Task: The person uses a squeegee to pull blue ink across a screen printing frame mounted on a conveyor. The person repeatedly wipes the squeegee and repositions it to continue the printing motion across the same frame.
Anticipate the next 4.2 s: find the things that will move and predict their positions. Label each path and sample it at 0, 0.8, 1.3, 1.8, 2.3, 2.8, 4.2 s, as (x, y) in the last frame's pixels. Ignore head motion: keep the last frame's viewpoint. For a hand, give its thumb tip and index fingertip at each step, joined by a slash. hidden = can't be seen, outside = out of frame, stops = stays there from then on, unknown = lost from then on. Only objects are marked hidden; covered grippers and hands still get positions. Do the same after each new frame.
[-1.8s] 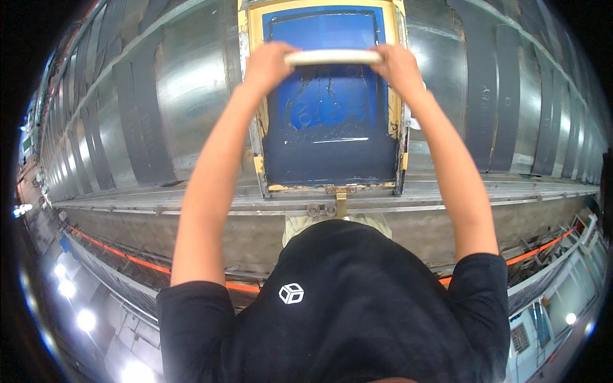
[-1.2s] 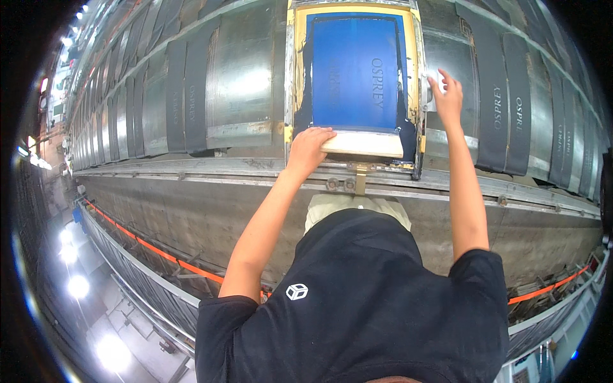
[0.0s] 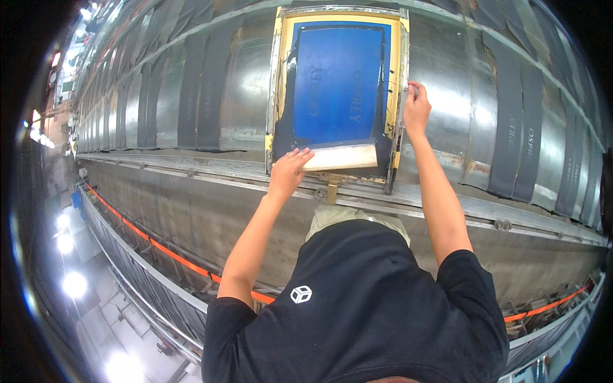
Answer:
wooden-handled squeegee: (337, 157) (345, 79) (348, 54) (337, 145) (351, 27) (339, 129) (340, 103)
left hand: (300, 170)/(311, 152) (306, 89)/(318, 73) (313, 58)/(325, 48) (300, 144)/(312, 133) (316, 34)/(323, 24) (303, 126)/(316, 116) (304, 103)/(316, 94)
right hand: (411, 87)/(410, 84) (410, 92)/(414, 86) (380, 64)/(378, 51) (371, 157)/(367, 138) (379, 34)/(384, 30) (373, 141)/(370, 125) (373, 115)/(372, 100)

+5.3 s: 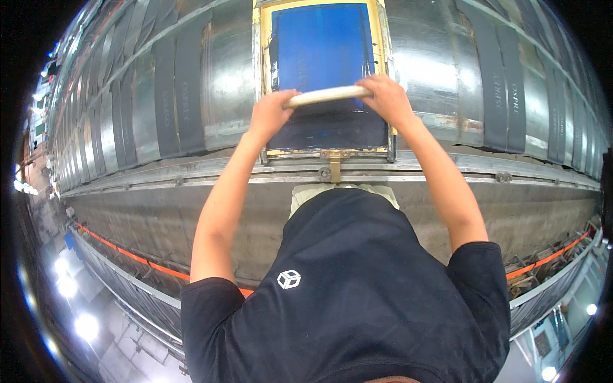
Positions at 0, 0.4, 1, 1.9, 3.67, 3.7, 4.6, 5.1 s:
wooden-handled squeegee: (328, 95) (323, 24) (332, 55) (334, 134) (184, 76) (183, 73) (183, 138) (185, 52)
screen printing frame with blue mesh: (325, 65) (325, 65) (325, 65) (318, 73) (170, 104) stops
left hand: (291, 106)/(298, 92) (290, 34)/(295, 24) (294, 65)/(302, 52) (294, 145)/(302, 130) (166, 92)/(168, 80) (166, 88)/(169, 76) (168, 145)/(170, 135) (169, 66)/(172, 58)
right hand: (360, 96)/(359, 85) (352, 24)/(353, 18) (364, 59)/(361, 47) (399, 42)/(401, 42) (208, 76)/(209, 62) (202, 71)/(202, 58) (204, 139)/(195, 125) (200, 49)/(204, 40)

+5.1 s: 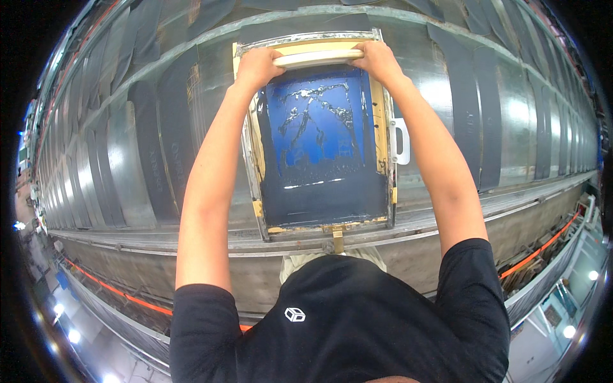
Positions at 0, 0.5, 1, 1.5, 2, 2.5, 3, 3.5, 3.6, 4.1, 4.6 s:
wooden-handled squeegee: (318, 58) (331, 171) (323, 115) (321, 52) (331, 178) (337, 198) (239, 208) (191, 214) (187, 217) (189, 207) (165, 122)
screen printing frame with blue mesh: (318, 134) (318, 134) (318, 134) (318, 134) (318, 134) (323, 140) (216, 155) (173, 166) (172, 170) (175, 163) (177, 163)
left hand: (281, 70)/(285, 59) (292, 178)/(300, 167) (281, 127)/(289, 115) (282, 63)/(285, 52) (293, 181)/(300, 171) (301, 208)/(305, 197) (215, 224)/(215, 210) (171, 227)/(172, 214) (169, 230)/(170, 218) (168, 215)/(170, 204) (148, 134)/(153, 124)
right hand: (351, 64)/(354, 54) (369, 174)/(364, 161) (363, 121)/(357, 106) (352, 57)/(353, 48) (370, 180)/(364, 167) (397, 108)/(399, 102) (291, 109)/(293, 105) (229, 129)/(233, 124) (228, 127)/(232, 122) (230, 128)/(234, 122) (182, 121)/(180, 105)

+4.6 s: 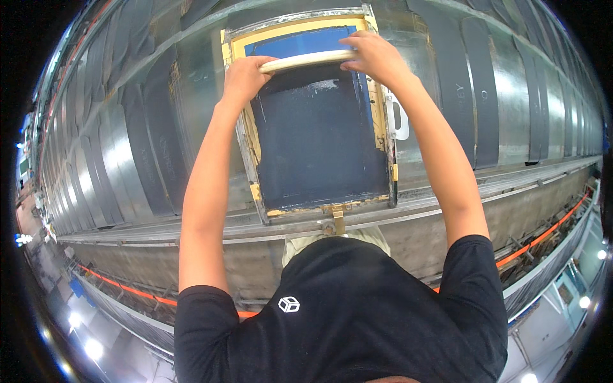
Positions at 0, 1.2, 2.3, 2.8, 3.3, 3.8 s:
wooden-handled squeegee: (307, 60) (304, 48) (303, 63) (302, 48) (328, 181) (330, 180)
left hand: (267, 75)/(276, 63) (271, 63)/(273, 54) (270, 76)/(273, 67) (271, 62)/(269, 52) (292, 187)/(299, 179) (292, 196)/(298, 180)
right hand: (345, 61)/(343, 43) (340, 48)/(338, 39) (342, 63)/(337, 52) (335, 49)/(337, 38) (361, 178)/(356, 164) (391, 71)/(392, 68)

